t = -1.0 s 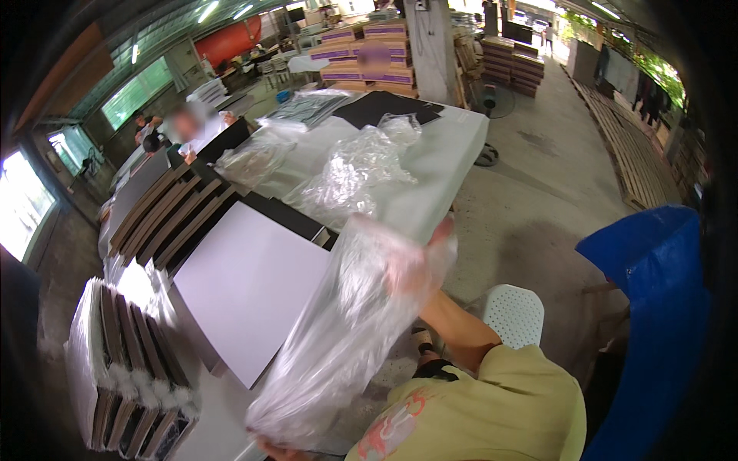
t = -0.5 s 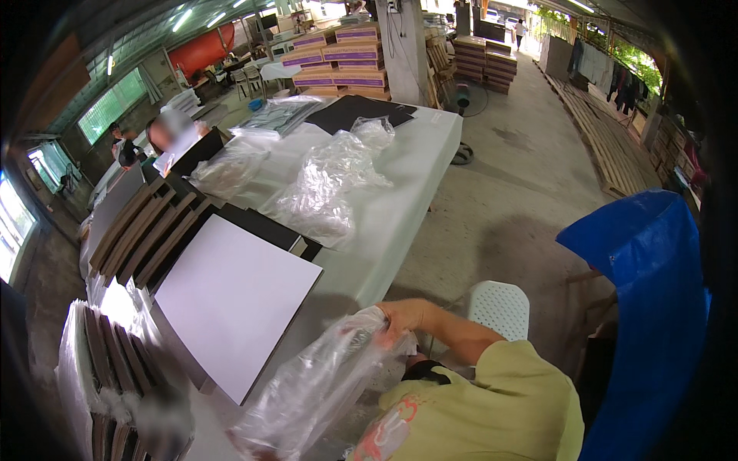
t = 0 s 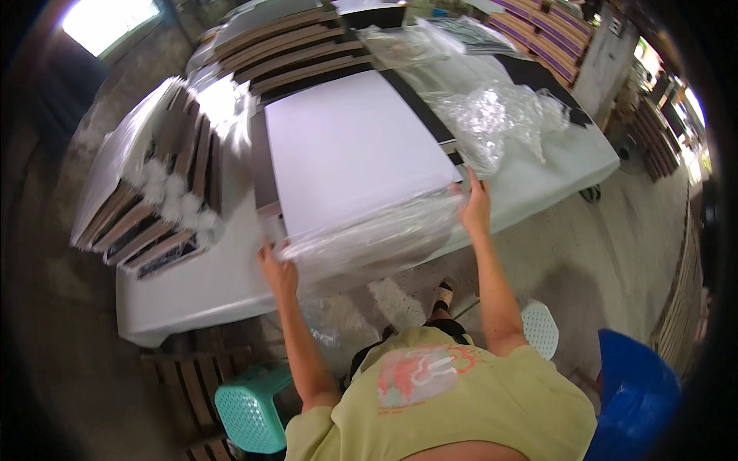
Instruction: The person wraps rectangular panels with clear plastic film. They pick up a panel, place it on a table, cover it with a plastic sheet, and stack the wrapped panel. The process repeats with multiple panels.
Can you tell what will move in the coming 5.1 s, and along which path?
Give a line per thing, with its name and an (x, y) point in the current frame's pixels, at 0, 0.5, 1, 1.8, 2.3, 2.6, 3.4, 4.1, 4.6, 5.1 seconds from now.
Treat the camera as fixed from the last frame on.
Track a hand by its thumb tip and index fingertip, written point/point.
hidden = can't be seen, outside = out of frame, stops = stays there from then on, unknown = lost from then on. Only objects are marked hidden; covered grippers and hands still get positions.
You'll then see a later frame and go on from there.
white and black rectangular panel: (355, 156) (355, 156) (362, 178) (369, 163) (374, 169) (365, 75) (340, 31) (386, 151) (375, 168) (371, 157)
clear plastic bag: (375, 236) (374, 243) (391, 252) (394, 232) (397, 214) (349, 24) outside (372, 124) (373, 165) (371, 157)
crinkled clear plastic bag: (329, 320) (326, 308) (332, 321) (341, 304) (338, 303) (280, 222) (294, 187) (295, 265) (277, 327) (325, 331)
left hand: (284, 264)/(267, 236) (290, 271)/(284, 253) (312, 272)/(307, 259) (298, 261)/(298, 256) (254, 254)/(253, 239) (145, 138)/(144, 126) (244, 80)/(242, 85) (335, 221)/(337, 203) (304, 321)/(290, 296) (291, 281)/(288, 271)
right hand: (458, 191)/(468, 171) (472, 205)/(471, 184) (478, 210)/(478, 204) (475, 210)/(469, 196) (498, 173)/(493, 158) (561, 52)/(542, 27) (429, 51)/(428, 48) (446, 179)/(451, 158) (493, 215)/(492, 211) (489, 256)/(489, 249)

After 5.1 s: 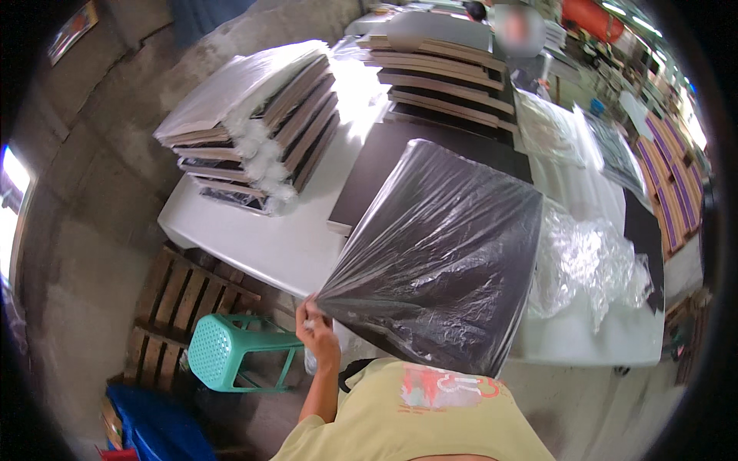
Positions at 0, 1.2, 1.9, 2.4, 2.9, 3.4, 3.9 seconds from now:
white and black rectangular panel: (444, 254) (154, 113) (153, 102) (314, 178) stops
clear plastic bag: (444, 254) (162, 112) (168, 101) (253, 131) stops
crinkled clear plastic bag: (311, 360) (220, 222) (210, 207) (205, 202) (388, 348) (473, 378) (505, 399)
left hand: (313, 305)/(316, 295) (163, 141)/(165, 142) (164, 137)/(166, 139) (207, 209)/(239, 189) (445, 338)/(451, 329) (508, 360)/(499, 359) (520, 393)/(519, 371)
right hand: (487, 383)/(491, 378) (224, 126)/(240, 118) (218, 133)/(226, 128) (238, 235)/(242, 214) (482, 344)/(479, 347) (507, 387)/(517, 381) (538, 392)/(544, 391)

